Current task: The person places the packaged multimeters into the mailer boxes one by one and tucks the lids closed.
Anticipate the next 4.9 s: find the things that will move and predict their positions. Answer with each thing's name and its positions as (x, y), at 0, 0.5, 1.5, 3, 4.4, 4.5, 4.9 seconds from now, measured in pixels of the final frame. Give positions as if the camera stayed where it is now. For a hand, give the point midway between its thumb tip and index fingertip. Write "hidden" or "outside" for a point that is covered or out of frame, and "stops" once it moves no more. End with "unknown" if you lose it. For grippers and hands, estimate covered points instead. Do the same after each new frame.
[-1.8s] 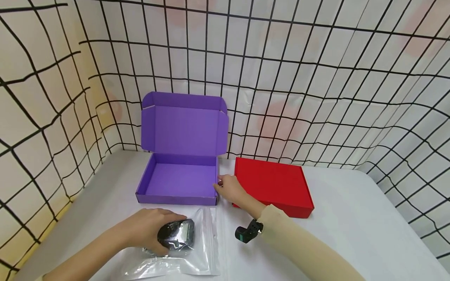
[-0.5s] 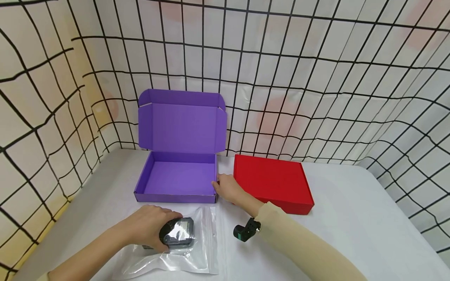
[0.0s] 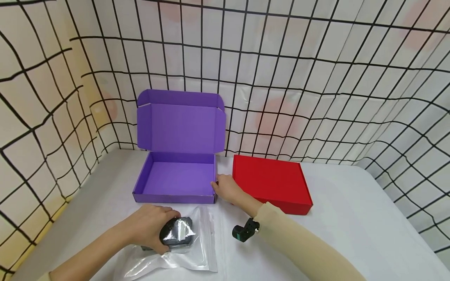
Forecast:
black multimeter in clear plastic bag: (172, 235) (164, 226) (174, 172) (180, 176) stops
left hand: (177, 233) (169, 220) (180, 169) (187, 175) (190, 160) (185, 155) (158, 143)
right hand: (216, 181) (216, 183) (219, 185) (218, 185) (216, 182) (216, 181) (225, 163)

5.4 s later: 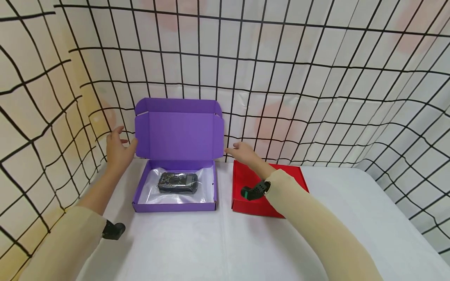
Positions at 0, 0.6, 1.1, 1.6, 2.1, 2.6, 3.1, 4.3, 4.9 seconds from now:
purple mailer box: (179, 169) (178, 169) (178, 170) (177, 171) (177, 172) (178, 174) (178, 176) (176, 186) (175, 188)
left hand: (133, 132) (145, 133) (141, 136) (136, 147) (135, 150) (135, 151) (133, 157) (141, 172) (144, 184)
right hand: (233, 147) (221, 143) (222, 143) (224, 152) (224, 155) (222, 156) (223, 159) (218, 174) (217, 182)

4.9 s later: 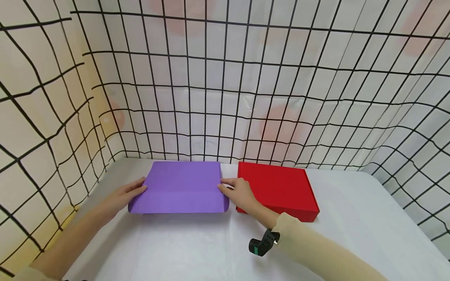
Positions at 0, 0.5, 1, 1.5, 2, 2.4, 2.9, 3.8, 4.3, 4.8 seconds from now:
right hand: (222, 183) (222, 187) (221, 189) (222, 195) (223, 202) (224, 206) (223, 208) (222, 209) (224, 210) (222, 201)

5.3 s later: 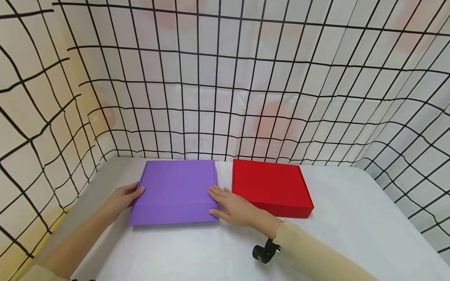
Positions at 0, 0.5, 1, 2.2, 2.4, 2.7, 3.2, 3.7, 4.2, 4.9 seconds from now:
right hand: (213, 201) (213, 201) (214, 200) (214, 201) (214, 201) (215, 201) (215, 201) (214, 186) stops

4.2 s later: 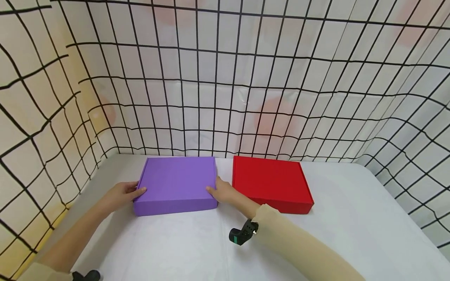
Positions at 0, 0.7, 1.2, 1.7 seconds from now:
left hand: (149, 185) (146, 196) (145, 196) unknown

